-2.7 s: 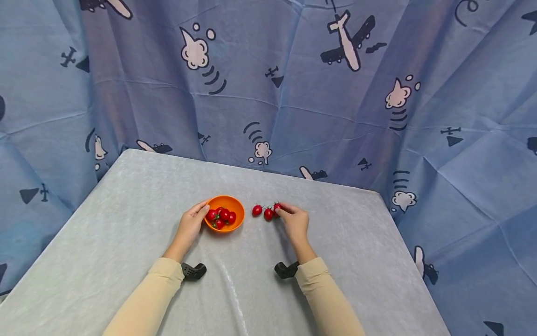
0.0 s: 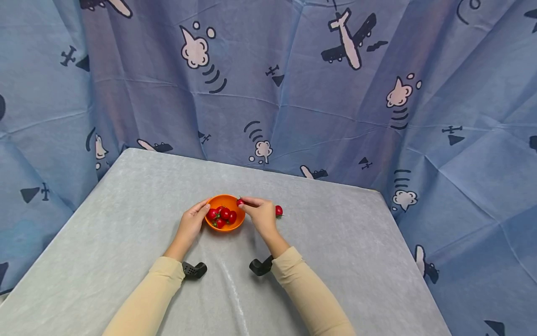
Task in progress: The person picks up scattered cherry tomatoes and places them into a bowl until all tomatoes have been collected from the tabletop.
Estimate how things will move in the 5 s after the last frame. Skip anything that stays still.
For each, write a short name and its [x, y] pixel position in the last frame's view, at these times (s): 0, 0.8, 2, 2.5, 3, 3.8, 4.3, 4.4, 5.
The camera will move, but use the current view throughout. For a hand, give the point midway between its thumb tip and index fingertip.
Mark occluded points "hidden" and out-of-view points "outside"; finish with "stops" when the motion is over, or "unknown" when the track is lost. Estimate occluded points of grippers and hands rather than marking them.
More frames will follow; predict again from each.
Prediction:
small red cherry tomato: [240, 203] [233, 202] [223, 203] [220, 203] stops
right hand: [249, 201] [243, 201] [233, 201] [230, 200] [229, 201] [228, 202] [240, 198] [243, 198] [261, 199]

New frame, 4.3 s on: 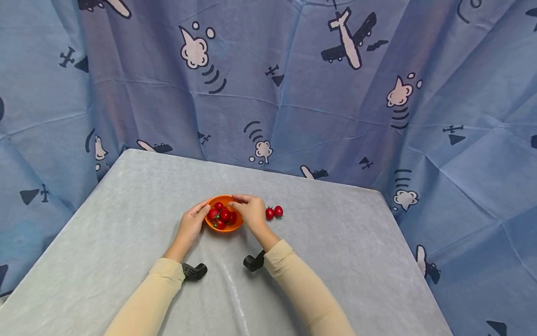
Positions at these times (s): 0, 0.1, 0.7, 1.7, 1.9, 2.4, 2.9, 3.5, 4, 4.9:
right hand: [240, 199] [243, 198] [261, 199] [283, 199] [287, 200] [291, 202] [291, 205] [289, 206] stops

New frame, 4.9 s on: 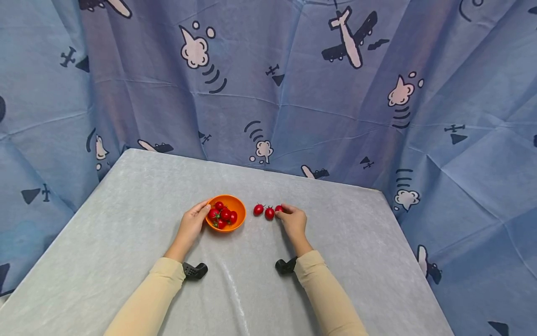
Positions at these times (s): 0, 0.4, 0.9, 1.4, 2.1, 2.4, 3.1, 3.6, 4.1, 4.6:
red cherry tomato: [279, 210] [278, 207] [272, 205] [268, 204] [259, 202] [254, 202] [247, 202] [242, 201] [237, 201] [234, 201]
right hand: [288, 207] [287, 205] [281, 202] [276, 203] [267, 200] [262, 200] [255, 200] [250, 200] [245, 199] [242, 199]

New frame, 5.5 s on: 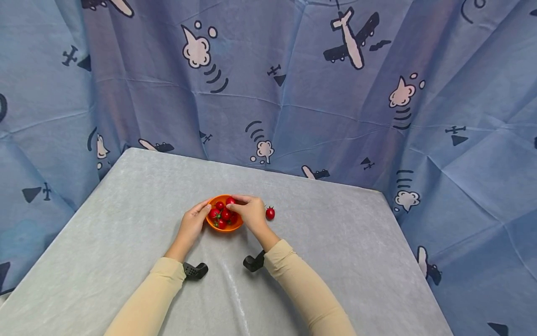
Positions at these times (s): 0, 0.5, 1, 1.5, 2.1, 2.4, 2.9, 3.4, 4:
right hand: [238, 200] [237, 200] [237, 199] [236, 199] [236, 199] [237, 199] [245, 199] [258, 200] [272, 205]

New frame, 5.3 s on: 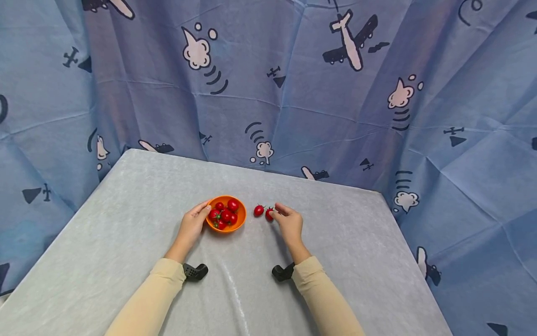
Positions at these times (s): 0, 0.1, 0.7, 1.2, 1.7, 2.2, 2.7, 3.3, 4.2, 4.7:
red cherry tomato: [269, 215] [269, 215] [269, 215] [271, 213] [271, 213] [271, 212] [270, 210] [265, 210] [255, 209] [251, 209]
right hand: [282, 207] [282, 207] [281, 209] [279, 209] [279, 211] [280, 210] [279, 208] [273, 208] [264, 207] [260, 207]

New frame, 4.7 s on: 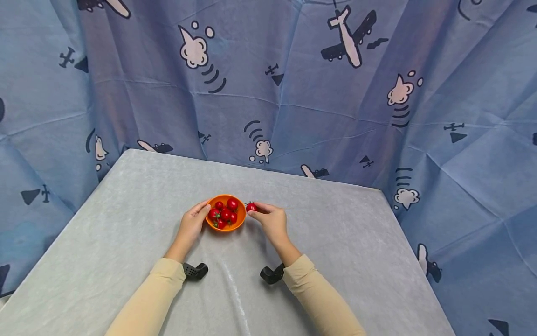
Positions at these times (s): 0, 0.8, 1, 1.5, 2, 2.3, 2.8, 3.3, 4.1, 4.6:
red cherry tomato: [250, 208] [243, 208] [242, 208] [239, 209] [238, 209] [237, 209] [236, 210] stops
right hand: [259, 206] [251, 206] [250, 207] [247, 207] stops

